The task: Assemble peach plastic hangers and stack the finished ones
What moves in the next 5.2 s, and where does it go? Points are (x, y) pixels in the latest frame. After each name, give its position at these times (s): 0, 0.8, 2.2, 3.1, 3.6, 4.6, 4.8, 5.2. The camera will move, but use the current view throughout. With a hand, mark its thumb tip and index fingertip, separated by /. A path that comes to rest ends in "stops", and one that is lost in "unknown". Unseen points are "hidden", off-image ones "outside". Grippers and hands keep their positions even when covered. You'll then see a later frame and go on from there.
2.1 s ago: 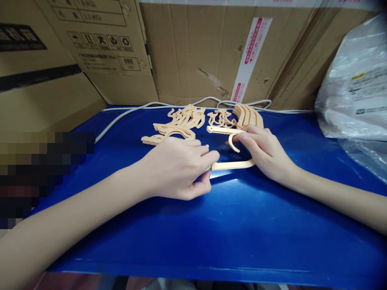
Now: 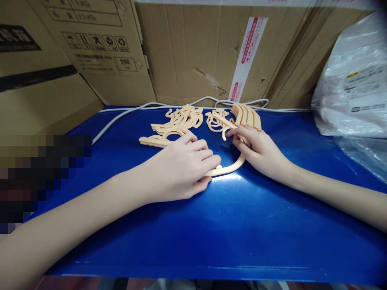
peach folding plastic hanger: (230, 153) (223, 160) (238, 191) (250, 198) (240, 196) (204, 173) (204, 169) (206, 168)
peach plastic hanger hook: hidden hidden (193, 155) (193, 155) (208, 158) (236, 143) (230, 151) (231, 151)
left hand: (210, 173)/(206, 172) (210, 169)/(205, 171) (220, 207)/(225, 202) (220, 211)/(229, 208) (209, 211)/(229, 210) (202, 161)/(203, 163) (199, 157)/(206, 155) (199, 154)/(205, 156)
right hand: (237, 142)/(227, 139) (226, 157)/(224, 160) (226, 171)/(204, 150) (221, 173)/(197, 148) (214, 153)/(204, 140) (232, 142)/(237, 149) (227, 152)/(229, 154) (230, 155)/(245, 162)

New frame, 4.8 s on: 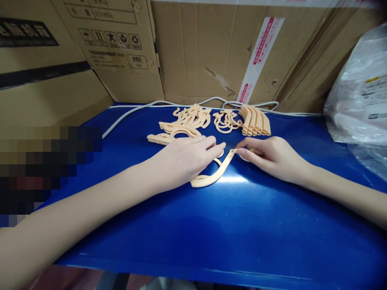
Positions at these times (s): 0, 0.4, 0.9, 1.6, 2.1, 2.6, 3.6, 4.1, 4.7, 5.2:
peach folding plastic hanger: (213, 169) (215, 168) (229, 171) (229, 170) (231, 158) (231, 154) (230, 160) stops
peach plastic hanger hook: (240, 152) (241, 153) (241, 142) (244, 140) (244, 143) (248, 144) (245, 152) (245, 151) (255, 152) (259, 154)
left hand: (208, 157)/(215, 155) (208, 154)/(214, 156) (236, 191)/(227, 170) (233, 183)/(224, 179) (233, 165)/(225, 170) (231, 161)/(228, 158) (230, 168)/(234, 163) (230, 165)/(230, 162) (230, 164)/(233, 154) (230, 165)/(231, 159)
right hand: (238, 153)/(238, 155) (241, 157)/(255, 165) (243, 145)/(246, 156) (248, 141)/(248, 151) (248, 143)/(246, 152) (251, 143)/(256, 157) (245, 160)/(243, 161) (245, 158)/(243, 157) (243, 158)/(235, 155) (246, 157)/(238, 152)

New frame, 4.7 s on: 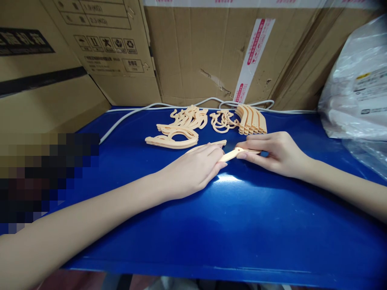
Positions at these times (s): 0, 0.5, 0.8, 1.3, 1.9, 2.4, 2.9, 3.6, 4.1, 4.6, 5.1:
peach folding plastic hanger: (226, 157) (227, 157) (227, 158) (227, 160) (224, 173) (221, 170) stops
peach plastic hanger hook: (251, 151) (255, 152) (255, 155) (258, 154) (274, 170) (258, 166) (250, 162) (237, 163) (238, 164) (236, 163) (234, 164)
left hand: (227, 164)/(230, 153) (227, 164)/(228, 159) (226, 166)/(228, 160) (227, 167)/(228, 163) (222, 162)/(229, 160) (217, 158)/(223, 155) (216, 159)/(223, 155) (217, 160)/(222, 156) (218, 161)/(221, 157) (220, 165)/(224, 161) (204, 156)/(225, 161)
right hand: (239, 157)/(232, 154) (242, 157)/(235, 152) (241, 160)/(236, 156) (240, 165)/(235, 163) (260, 195)/(258, 171) (240, 175)/(241, 163) (238, 177)/(236, 159) (234, 183)/(228, 167) (239, 186)/(228, 170) (238, 183)/(229, 167) (234, 183)/(230, 163)

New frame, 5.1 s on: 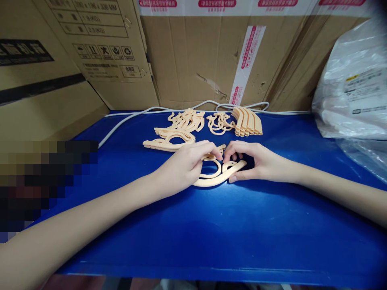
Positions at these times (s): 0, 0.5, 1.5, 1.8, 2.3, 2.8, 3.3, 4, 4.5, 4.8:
peach folding plastic hanger: (215, 171) (215, 172) (214, 171) (216, 169) (225, 166) (227, 167) (218, 152) (219, 152) (179, 123) (170, 135)
left hand: (200, 158)/(221, 162) (198, 161)/(219, 170) (205, 159)/(215, 157) (205, 159)/(212, 156) (208, 162)/(213, 157) (223, 185)/(220, 147) (212, 167)/(211, 135) (210, 173)/(213, 134) (181, 139)/(179, 112) (166, 141)/(169, 122)
right hand: (230, 184)/(225, 165) (230, 185)/(227, 168) (230, 177)/(225, 165) (233, 169)/(226, 164) (235, 153)/(225, 148) (233, 155)/(228, 154) (232, 147)/(246, 158) (235, 147)/(245, 159) (230, 152)/(222, 145) (226, 165)/(215, 153)

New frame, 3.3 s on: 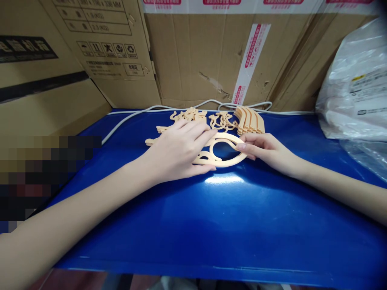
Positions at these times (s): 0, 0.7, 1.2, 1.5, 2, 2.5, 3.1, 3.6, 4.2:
peach folding plastic hanger: (221, 151) (221, 152) (182, 122) (172, 134) (172, 135) (173, 135) (174, 135) (174, 135) (171, 138)
left hand: (215, 165)/(215, 134) (213, 172)/(216, 133) (184, 138)/(182, 110) (169, 140)/(172, 120) (170, 140)/(172, 121) (168, 141)/(173, 123) (173, 148)/(177, 120) (173, 149)/(178, 120) (154, 130)/(158, 124)
right hand: (235, 146)/(250, 157) (238, 146)/(248, 158) (234, 151)/(225, 145) (229, 164)/(218, 152) stops

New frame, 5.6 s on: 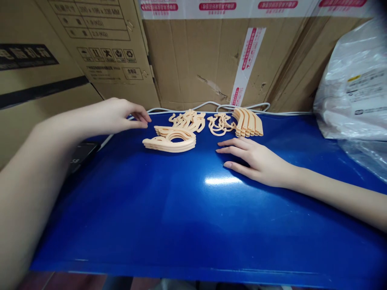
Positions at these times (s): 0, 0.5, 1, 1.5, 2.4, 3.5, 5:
peach curved hanger arm piece: (258, 121) (258, 121) (258, 121) (258, 121) (258, 121) (258, 121) (267, 110)
left hand: (147, 126)/(148, 124) (148, 148)/(147, 145) (149, 146)/(148, 144) (137, 143)/(146, 143) (220, 171)/(220, 156) stops
right hand: (226, 165)/(217, 154) (227, 166)/(216, 154) (226, 165)/(216, 154) (226, 165)/(216, 154) (233, 149)/(225, 143) (244, 113)/(254, 120) (263, 106)/(264, 114)

